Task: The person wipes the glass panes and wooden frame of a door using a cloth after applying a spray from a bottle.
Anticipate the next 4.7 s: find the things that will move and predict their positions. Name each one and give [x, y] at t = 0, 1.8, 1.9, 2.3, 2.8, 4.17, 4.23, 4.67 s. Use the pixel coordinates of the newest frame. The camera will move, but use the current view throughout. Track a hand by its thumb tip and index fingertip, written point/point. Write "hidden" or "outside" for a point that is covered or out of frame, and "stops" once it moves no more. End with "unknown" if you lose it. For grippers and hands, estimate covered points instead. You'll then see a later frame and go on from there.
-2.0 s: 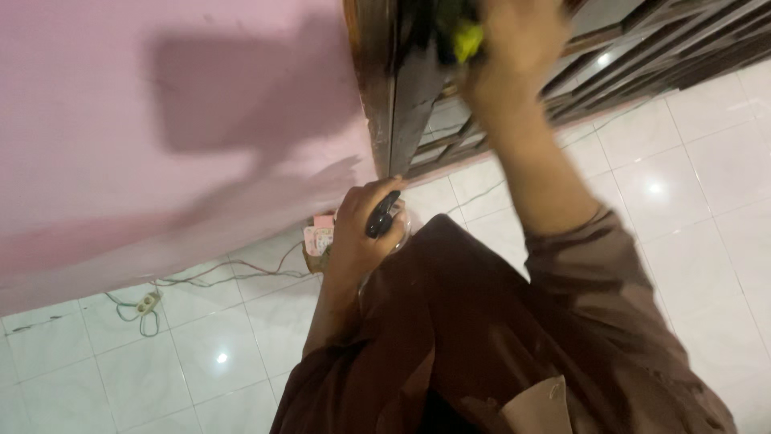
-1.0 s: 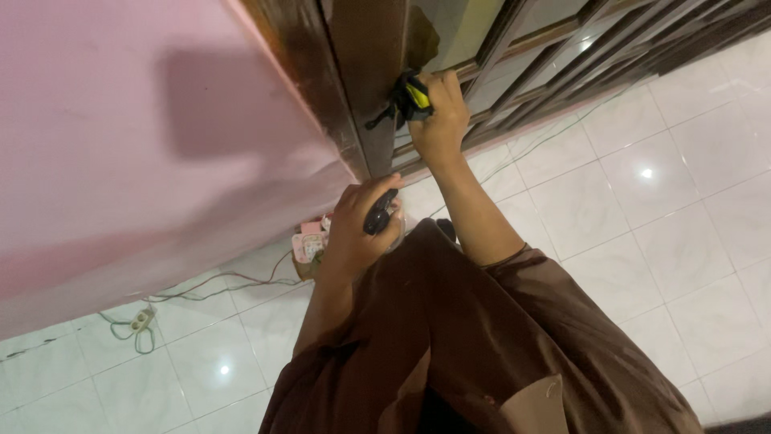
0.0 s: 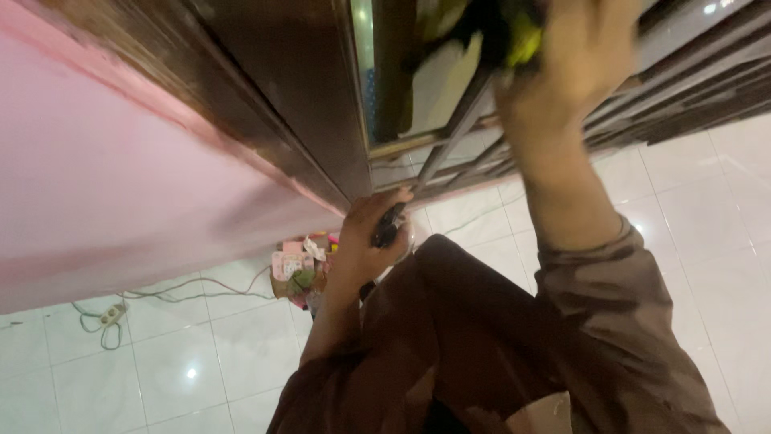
black and yellow cloth: [506, 34] hidden hidden [381, 159] [438, 189] [661, 7] [627, 31] [535, 113]
clear spray bottle with black nozzle: [390, 228] [352, 254] [344, 257] [347, 272] [374, 261] [474, 203] [472, 205] [478, 212]
left hand: [404, 224]/[405, 191] [367, 254]/[368, 221] [360, 260]/[360, 225] [360, 274]/[362, 244] [390, 263]/[395, 231] [488, 203]/[492, 169] [482, 206]/[488, 172] [490, 215]/[498, 181]

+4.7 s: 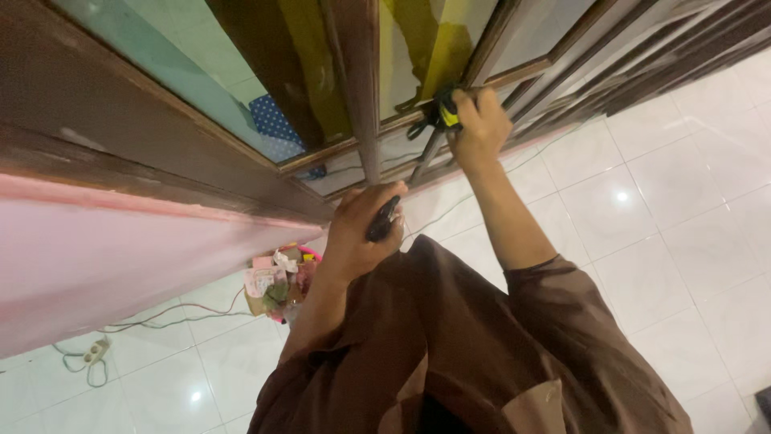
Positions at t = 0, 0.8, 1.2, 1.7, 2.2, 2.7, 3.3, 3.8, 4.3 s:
black and yellow cloth: [443, 111] [395, 136] [440, 118] [433, 119] [470, 148] [387, 143] [386, 137] [416, 155] [454, 120]
clear spray bottle with black nozzle: [385, 221] [402, 228] [419, 235] [424, 233] [428, 232] [376, 255] [334, 274] [297, 284] [354, 241]
left hand: [400, 221]/[400, 188] [417, 224]/[408, 192] [431, 229]/[422, 199] [435, 227]/[426, 196] [438, 228]/[433, 198] [388, 252]/[382, 219] [349, 277]/[352, 245] [312, 281]/[311, 250] [369, 238]/[371, 206]
right hand: [454, 115]/[456, 91] [405, 138]/[398, 124] [454, 118]/[450, 104] [447, 131]/[442, 105] [468, 158]/[476, 146] [389, 153]/[393, 124] [391, 142]/[399, 129] [403, 167]/[415, 152] [447, 126]/[461, 113]

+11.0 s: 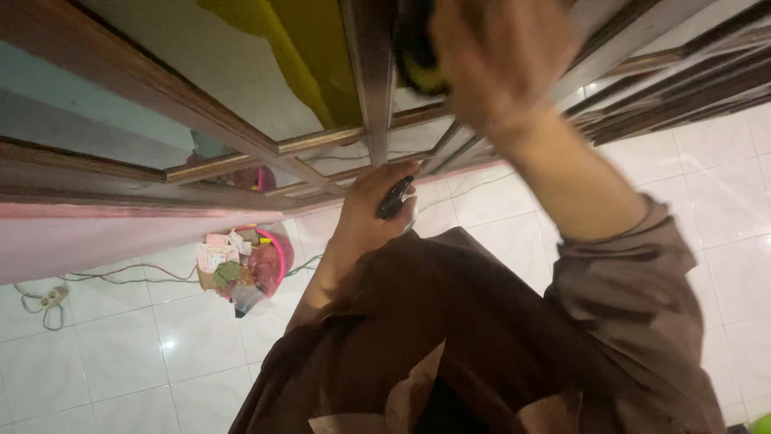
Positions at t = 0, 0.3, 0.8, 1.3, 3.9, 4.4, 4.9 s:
black and yellow cloth: hidden [410, 123] [430, 109] [452, 103] hidden hidden [504, 49]
clear spray bottle with black nozzle: [396, 200] [381, 197] [385, 209] [391, 215] [374, 212] [375, 205] [364, 208]
left hand: [411, 199]/[413, 165] [397, 196]/[393, 164] [401, 208]/[401, 174] [406, 212]/[408, 179] [390, 212]/[386, 176] [389, 204]/[389, 168] [381, 207]/[377, 171]

